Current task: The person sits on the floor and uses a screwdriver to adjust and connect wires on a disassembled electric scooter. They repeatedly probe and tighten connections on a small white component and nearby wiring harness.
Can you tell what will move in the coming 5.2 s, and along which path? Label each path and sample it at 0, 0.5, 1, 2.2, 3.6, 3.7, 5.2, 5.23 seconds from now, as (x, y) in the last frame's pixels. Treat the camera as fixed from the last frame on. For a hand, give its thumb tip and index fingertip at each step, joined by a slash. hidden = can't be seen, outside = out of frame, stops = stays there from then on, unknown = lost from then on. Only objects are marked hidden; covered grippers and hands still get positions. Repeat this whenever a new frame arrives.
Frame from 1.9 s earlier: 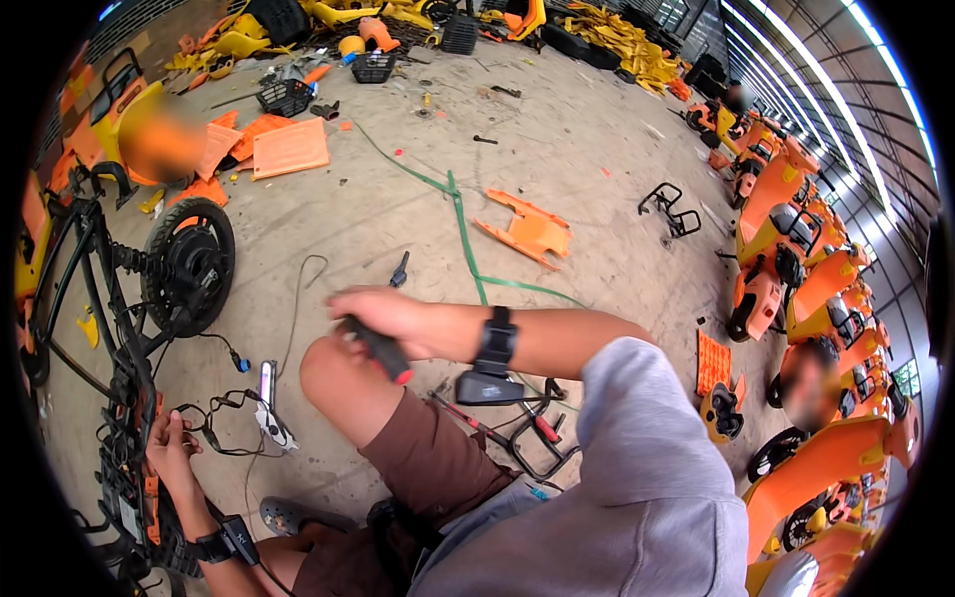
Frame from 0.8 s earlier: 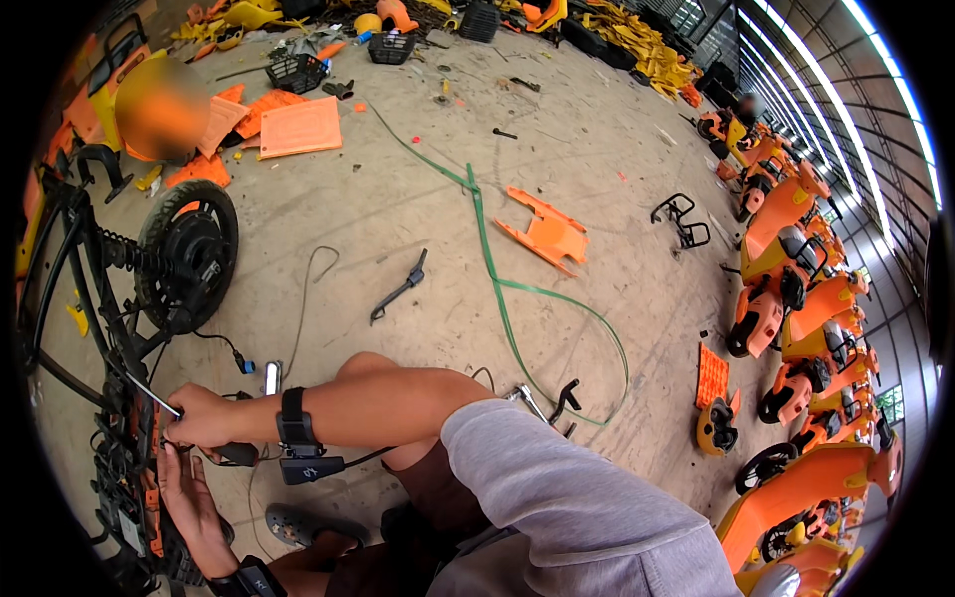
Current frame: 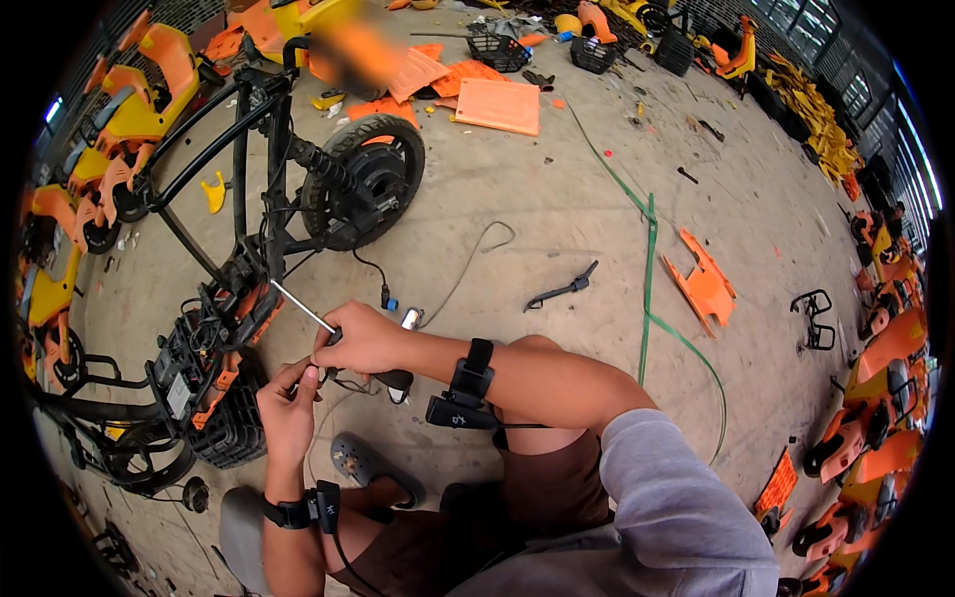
black and red screwdriver: (355, 348) (358, 348) (379, 345) (373, 345) (375, 345) (373, 344) (360, 344) (358, 344)
white and black oval component with wiring harness: (397, 390) (390, 387) (360, 391) (359, 396) (363, 394) (363, 394) (373, 390) (372, 392)
left hand: (315, 367)/(318, 360) (322, 373)/(325, 367) (343, 375)/(337, 365) (347, 370)/(346, 368) stops
right hand: (321, 360)/(328, 355) (322, 364)/(331, 362) (335, 355)/(348, 358) (341, 357)/(351, 351) (343, 364)/(351, 355) (343, 365)/(352, 356) (348, 356)/(352, 351) (347, 355)/(350, 350)

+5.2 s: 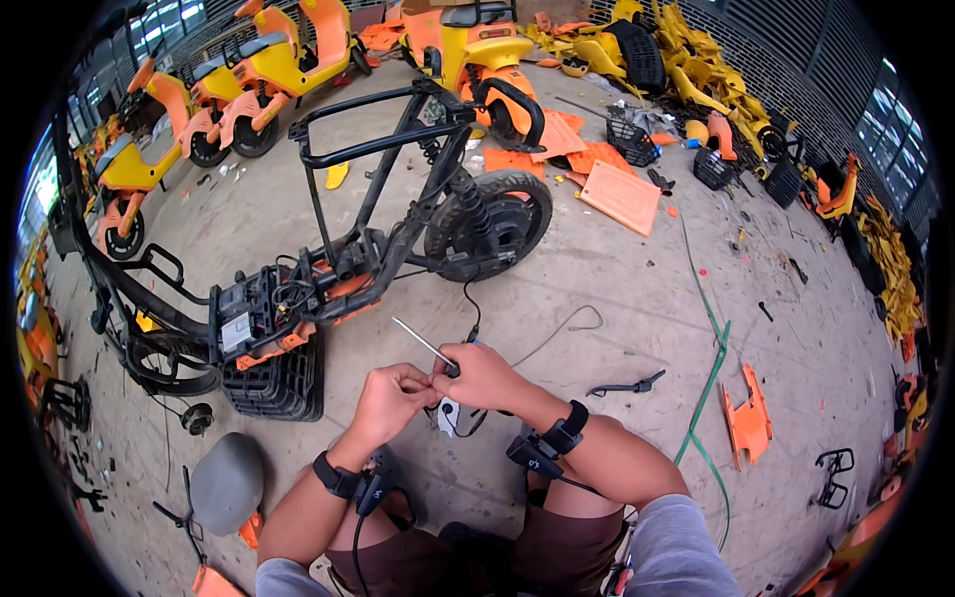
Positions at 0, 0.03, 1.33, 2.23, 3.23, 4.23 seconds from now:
black and red screwdriver: (454, 370) (453, 369) (460, 368) (489, 345) (485, 341) (496, 359)
white and black oval component with wiring harness: (448, 413) (447, 414) (454, 401) (475, 421) (473, 431) (462, 408)
left hand: (438, 392)/(430, 387) (437, 391)/(430, 385) (388, 332)/(384, 313) (446, 415)/(440, 400) (462, 411)/(464, 418) (421, 359)/(432, 366)
right hand: (440, 376)/(443, 373) (440, 375)/(442, 371) (431, 376)/(426, 344) (471, 284)/(450, 300) (465, 294)/(457, 300) (462, 357)/(466, 349)

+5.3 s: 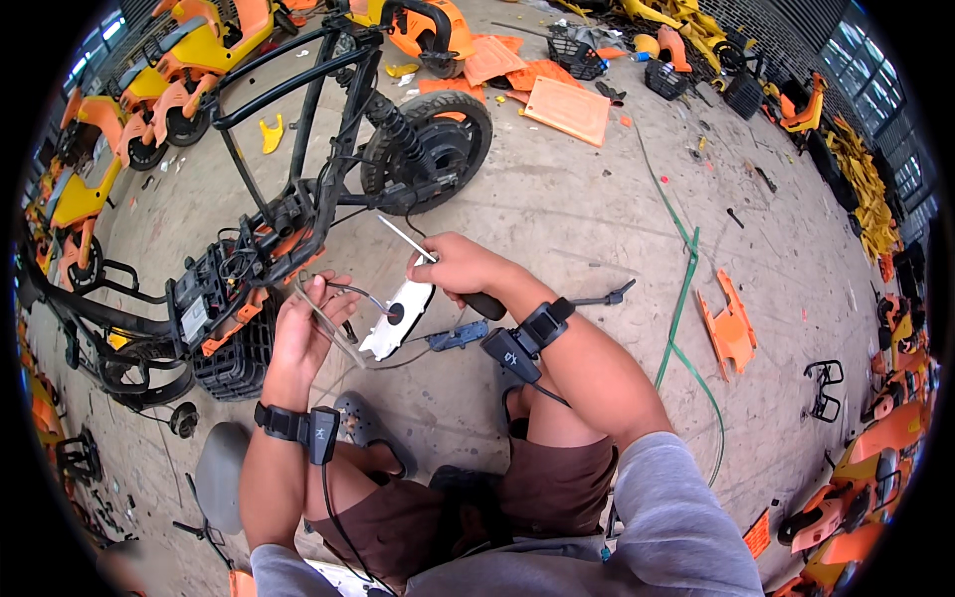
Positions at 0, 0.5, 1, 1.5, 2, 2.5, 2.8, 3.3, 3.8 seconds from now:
black and red screwdriver: (451, 278) (445, 277) (434, 282) (432, 266) (423, 280) (447, 259) (443, 259) (438, 267) (401, 242)
white and black oval component with wiring harness: (397, 316) (373, 280) (357, 278) (351, 256) (379, 305) (368, 278) (352, 270) (335, 268) (319, 283)
left hand: (317, 280)/(334, 279) (349, 318)/(352, 324) (345, 300)/(339, 282) (323, 281)/(348, 282) (328, 274)/(381, 277) (331, 273)/(364, 259) (323, 278)/(341, 249) (309, 285)/(315, 243) (283, 271)/(327, 256)
right hand: (409, 276)/(418, 277) (406, 247)/(395, 259) (400, 230)/(401, 256) (400, 221)/(410, 245) (378, 253)/(400, 268) (422, 211)/(418, 223) (429, 224)/(424, 235) (419, 240)/(420, 243) (420, 231)/(406, 240)

